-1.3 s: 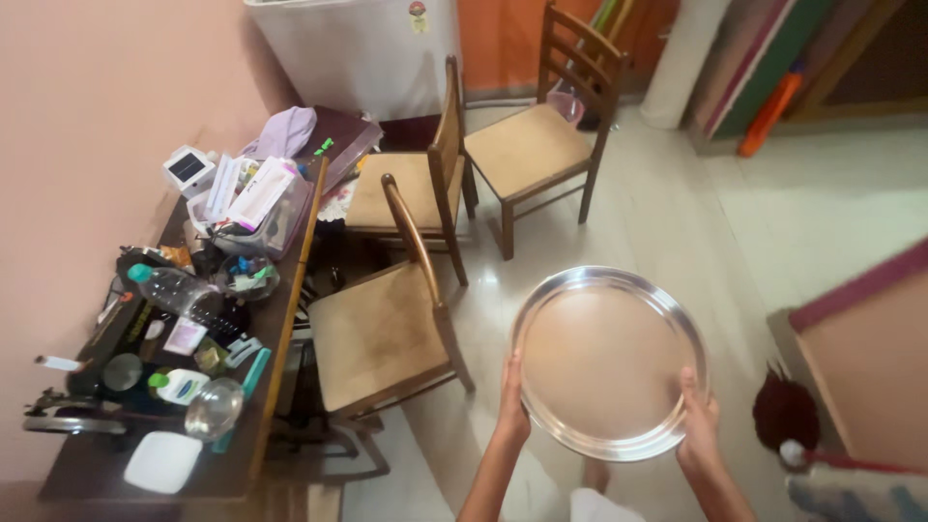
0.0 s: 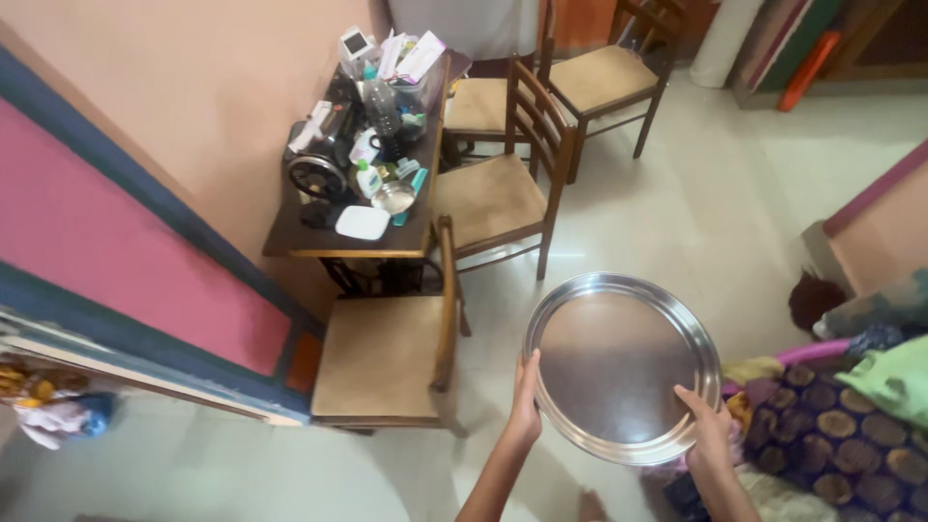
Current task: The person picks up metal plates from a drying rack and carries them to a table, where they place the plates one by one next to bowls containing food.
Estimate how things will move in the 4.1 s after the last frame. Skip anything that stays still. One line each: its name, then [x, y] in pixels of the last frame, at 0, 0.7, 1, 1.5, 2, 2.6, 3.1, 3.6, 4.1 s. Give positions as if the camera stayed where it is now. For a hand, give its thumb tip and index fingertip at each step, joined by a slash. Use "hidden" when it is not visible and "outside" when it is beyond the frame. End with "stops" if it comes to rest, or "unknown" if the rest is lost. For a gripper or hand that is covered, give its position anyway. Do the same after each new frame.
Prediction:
round steel plate: [622, 368] [527, 473] outside outside outside outside outside outside outside
left hand: [533, 356]/[535, 345] [421, 463]/[432, 437] outside/[399, 510] outside outside outside outside outside outside
right hand: [682, 388]/[692, 384] [612, 487]/[614, 478] outside outside outside outside outside outside outside

